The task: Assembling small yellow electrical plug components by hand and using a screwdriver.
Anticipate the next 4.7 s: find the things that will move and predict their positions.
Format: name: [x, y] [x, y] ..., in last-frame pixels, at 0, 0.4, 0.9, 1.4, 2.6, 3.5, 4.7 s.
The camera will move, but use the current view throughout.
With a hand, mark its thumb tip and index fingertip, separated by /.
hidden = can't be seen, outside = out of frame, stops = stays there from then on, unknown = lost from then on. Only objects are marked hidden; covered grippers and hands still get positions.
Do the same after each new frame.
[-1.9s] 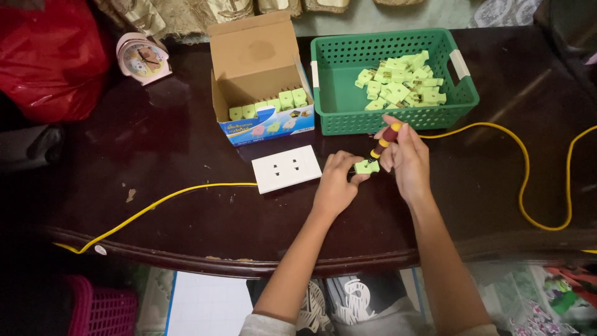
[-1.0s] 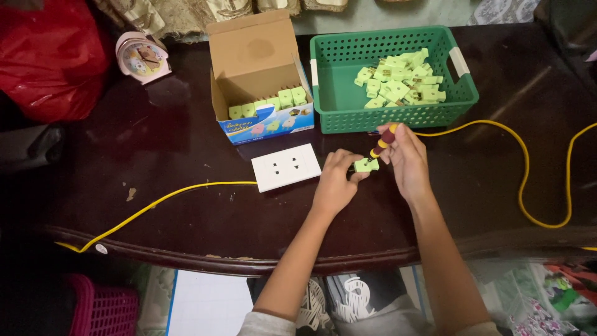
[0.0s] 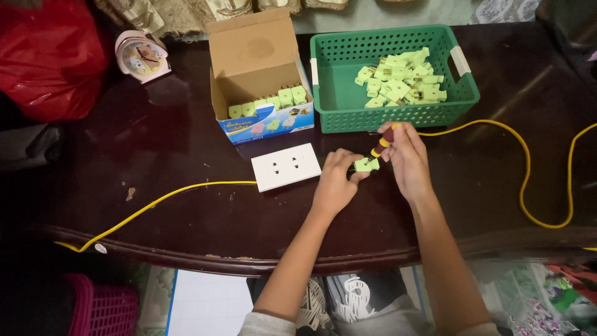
red and yellow screwdriver: [384, 142] [386, 140] [389, 145] [383, 139] [390, 139] [404, 138] [394, 143]
yellow-green plug cover half: [367, 163] [367, 164] [366, 163] [367, 164] [366, 163] [362, 155] [372, 191]
left hand: [368, 172]/[362, 160] [368, 173]/[362, 159] [367, 173]/[361, 159] [368, 172]/[362, 160] [366, 171]/[361, 157] [363, 164]/[357, 151] [368, 182]/[362, 183]
right hand: [401, 126]/[389, 129] [409, 125]/[385, 121] [394, 129]/[392, 129] [401, 124]/[384, 115] [395, 128]/[390, 119] [416, 121]/[412, 129] [402, 124]/[401, 135]

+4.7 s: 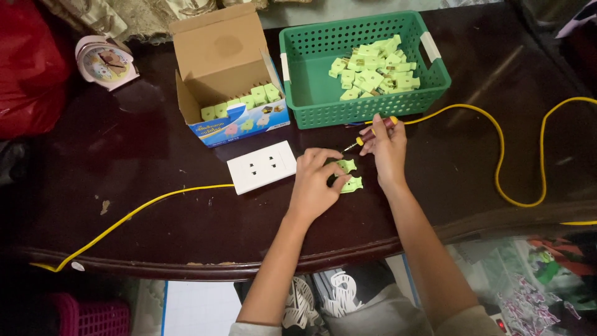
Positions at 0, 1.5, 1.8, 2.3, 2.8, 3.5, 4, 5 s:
red and yellow screwdriver: [371, 134] [362, 130] [364, 146] [359, 158] [361, 158] [363, 158] [361, 161] [358, 165]
left hand: [348, 176]/[342, 178] [326, 163]/[324, 167] [324, 157]/[326, 159] [327, 148]/[326, 138] [330, 153]/[331, 144] [334, 157]/[336, 149] [330, 159]/[334, 151] [328, 158]/[331, 151]
right hand: [377, 115]/[378, 125] [365, 134]/[371, 134] [373, 145]/[363, 134] [355, 160]/[351, 158] [354, 159]/[354, 154] [354, 160]/[358, 154] [352, 165]/[358, 158] [347, 169]/[356, 159]

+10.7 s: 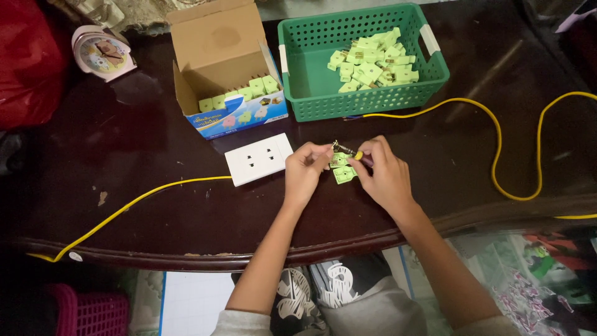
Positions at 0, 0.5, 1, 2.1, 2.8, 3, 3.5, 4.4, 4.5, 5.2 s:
small brass plug pin: [334, 144] [333, 143] [334, 143] [332, 143] [333, 143] [334, 144] [334, 143] [319, 147] stops
left hand: [331, 153]/[333, 147] [331, 153]/[332, 146] [330, 153]/[332, 145] [329, 153]/[331, 146] [330, 152]/[332, 145] [330, 153]/[332, 146] [332, 151]/[332, 146] [313, 150]/[313, 152] [318, 151]/[318, 152] [328, 158]/[327, 160]

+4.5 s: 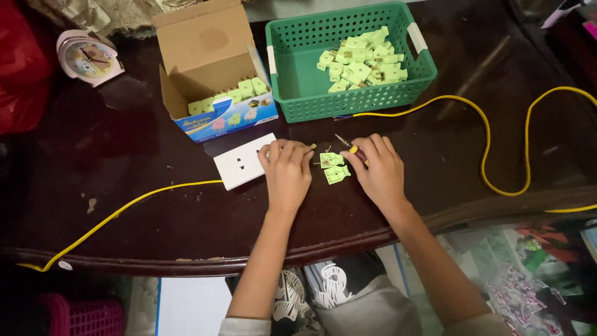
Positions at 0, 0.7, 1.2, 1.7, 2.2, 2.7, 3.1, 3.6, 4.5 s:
small brass plug pin: [319, 163] [322, 156] [319, 141] [319, 138] [323, 142] [325, 144] stops
left hand: [310, 151]/[310, 152] [320, 158]/[319, 160] [317, 147]/[316, 138] [315, 146]/[317, 136] [319, 148]/[320, 140] [323, 154]/[324, 144] stops
right hand: [345, 153]/[355, 146] [346, 152]/[356, 145] [341, 157]/[349, 148] [340, 159]/[343, 152] [341, 157]/[341, 150] [341, 160]/[347, 151] stops

